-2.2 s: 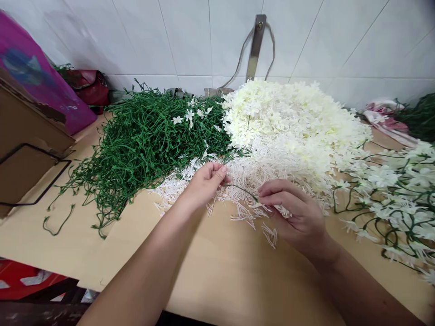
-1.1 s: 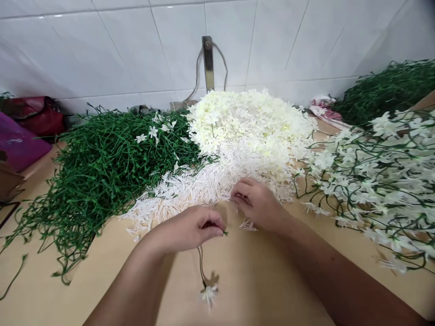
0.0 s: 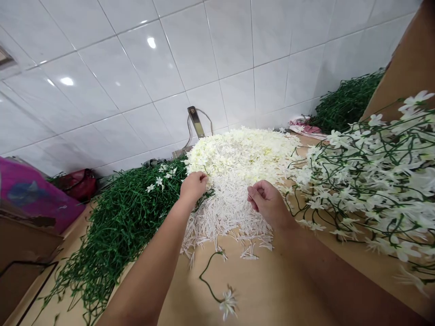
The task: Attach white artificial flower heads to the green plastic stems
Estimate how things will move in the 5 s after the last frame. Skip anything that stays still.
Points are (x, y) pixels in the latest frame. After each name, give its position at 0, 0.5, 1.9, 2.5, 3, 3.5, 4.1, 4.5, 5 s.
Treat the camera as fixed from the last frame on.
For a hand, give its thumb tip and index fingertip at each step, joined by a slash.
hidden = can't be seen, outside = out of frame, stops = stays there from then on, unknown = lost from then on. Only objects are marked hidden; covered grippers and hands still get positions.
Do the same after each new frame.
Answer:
green plastic stem with white flower: (205, 281) (205, 281) (205, 281) (205, 281) (205, 281) (205, 281) (205, 280) (187, 269) (192, 267)
small white flower head: hidden (206, 204) (218, 225) (218, 223) (217, 225) (218, 228) (220, 232) (209, 247) (214, 235)
white plastic stamen piece: (247, 191) (237, 200) (222, 223) (222, 221) (224, 223) (224, 225) (223, 228) hidden hidden
left hand: (208, 179)/(207, 182) (206, 203)/(202, 205) (221, 223)/(217, 220) (220, 218)/(218, 221) (221, 219)/(218, 224) (220, 222)/(219, 226) (211, 249)/(215, 251) (199, 235)/(201, 230) (214, 237)/(212, 239)
right hand: (246, 187)/(252, 194) (237, 201)/(238, 200) (219, 226)/(222, 230) (218, 226)/(222, 227) (217, 228)/(221, 226) (218, 228)/(222, 227) (217, 232)/(225, 229) (207, 245)/(216, 243) (213, 235)/(219, 235)

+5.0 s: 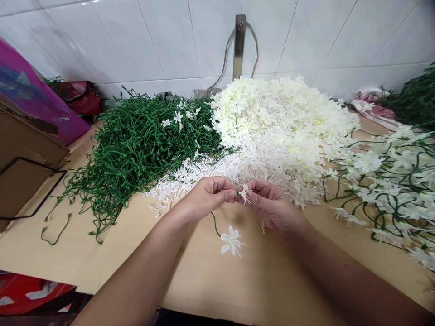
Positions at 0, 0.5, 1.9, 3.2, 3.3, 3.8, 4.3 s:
green plastic stem with white flower: (214, 218) (210, 220) (220, 213) (213, 217) (212, 220) (206, 222) (215, 213)
small white flower head: (244, 194) (241, 195) (245, 194) (237, 197) (236, 197) (235, 198) (242, 192)
right hand: (245, 193)/(248, 194) (241, 195)/(247, 198) (249, 192)/(248, 197) (236, 197)/(245, 198) (235, 198)/(245, 198) (233, 198)/(243, 198) (241, 189)/(246, 190)

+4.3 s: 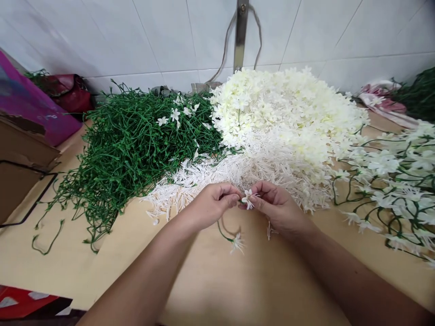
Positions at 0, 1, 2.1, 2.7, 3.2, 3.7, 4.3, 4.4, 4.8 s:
green plastic stem with white flower: (219, 225) (219, 216) (224, 224) (220, 225) (217, 224) (216, 224) (226, 230) (227, 226) (230, 222)
small white flower head: (247, 198) (255, 194) (251, 195) (254, 205) (252, 211) (251, 207) (258, 198) stops
left hand: (240, 197)/(243, 203) (254, 196)/(244, 200) (258, 196)/(244, 198) (258, 204)/(244, 206) (258, 210)/(245, 209) (259, 211)/(246, 210) (242, 196)/(241, 209) (243, 192)/(237, 206) (249, 193)/(238, 205)
right hand: (247, 197)/(252, 197) (257, 195)/(257, 196) (258, 196)/(255, 191) (257, 201)/(261, 205) (255, 206)/(257, 209) (249, 212)/(252, 209) (258, 197)/(261, 199) stops

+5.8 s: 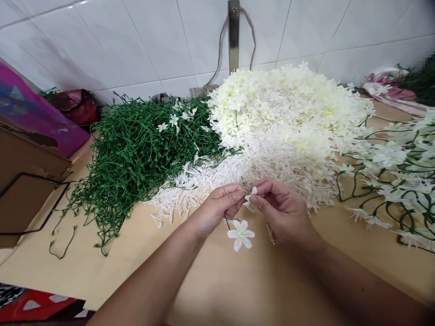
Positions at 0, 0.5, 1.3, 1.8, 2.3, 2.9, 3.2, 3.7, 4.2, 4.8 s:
green plastic stem with white flower: (227, 221) (228, 224) (226, 223) (228, 224) (231, 227) (234, 227) (233, 225) (234, 226) (233, 227) (236, 229)
left hand: (247, 192)/(238, 205) (247, 195)/(235, 208) (246, 191)/(237, 205) (248, 194)/(236, 208) (252, 197)/(239, 212) (252, 194)/(242, 209) (252, 192)/(242, 203) (249, 195)/(242, 205) (250, 197)/(245, 210) (252, 199)/(244, 212)
right hand: (250, 197)/(255, 200) (249, 199)/(254, 201) (253, 203)/(255, 206) (248, 202)/(253, 206) (248, 206)/(256, 208) (247, 204)/(254, 204) (247, 199)/(252, 200) (248, 200)/(251, 197) stops

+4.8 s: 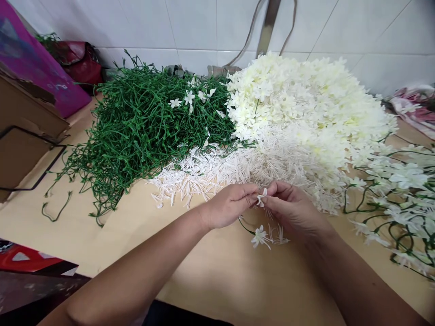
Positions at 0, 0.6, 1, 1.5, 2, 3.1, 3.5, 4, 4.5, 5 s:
green plastic stem with white flower: (241, 223) (237, 223) (237, 223) (238, 224) (238, 226) (234, 225) (232, 225) (235, 228) (238, 225) hidden
left hand: (263, 196)/(252, 208) (266, 190)/(257, 204) (262, 188)/(257, 204) (262, 190)/(256, 206) (261, 192)/(255, 208) (255, 188)/(251, 202) (258, 190)/(256, 204) (258, 189)/(251, 204) (264, 190)/(254, 202) (249, 177)/(252, 183)

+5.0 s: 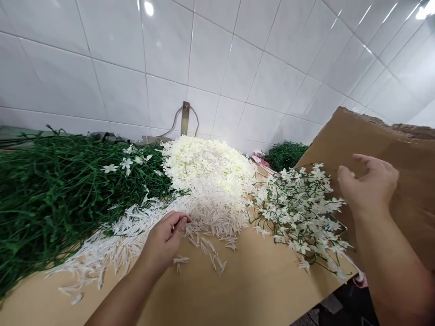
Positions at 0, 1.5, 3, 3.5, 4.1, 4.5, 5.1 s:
small white flower head: hidden (195, 208) (169, 211) (167, 211) (176, 214) (179, 215) (183, 217)
white plastic stamen piece: hidden hidden hidden hidden (205, 197) (209, 192) (190, 214)
left hand: (188, 217)/(192, 221) (192, 216)/(192, 210) (174, 209)/(167, 209) (170, 210)/(165, 210) (178, 213)/(171, 215) (181, 215)/(175, 216) (187, 216)/(179, 218)
right hand: (341, 164)/(341, 156) (197, 208)/(196, 205) (190, 222)/(192, 218) (189, 213)/(185, 216) (202, 197)/(207, 198) (208, 193)/(211, 195) (194, 212)/(194, 214)

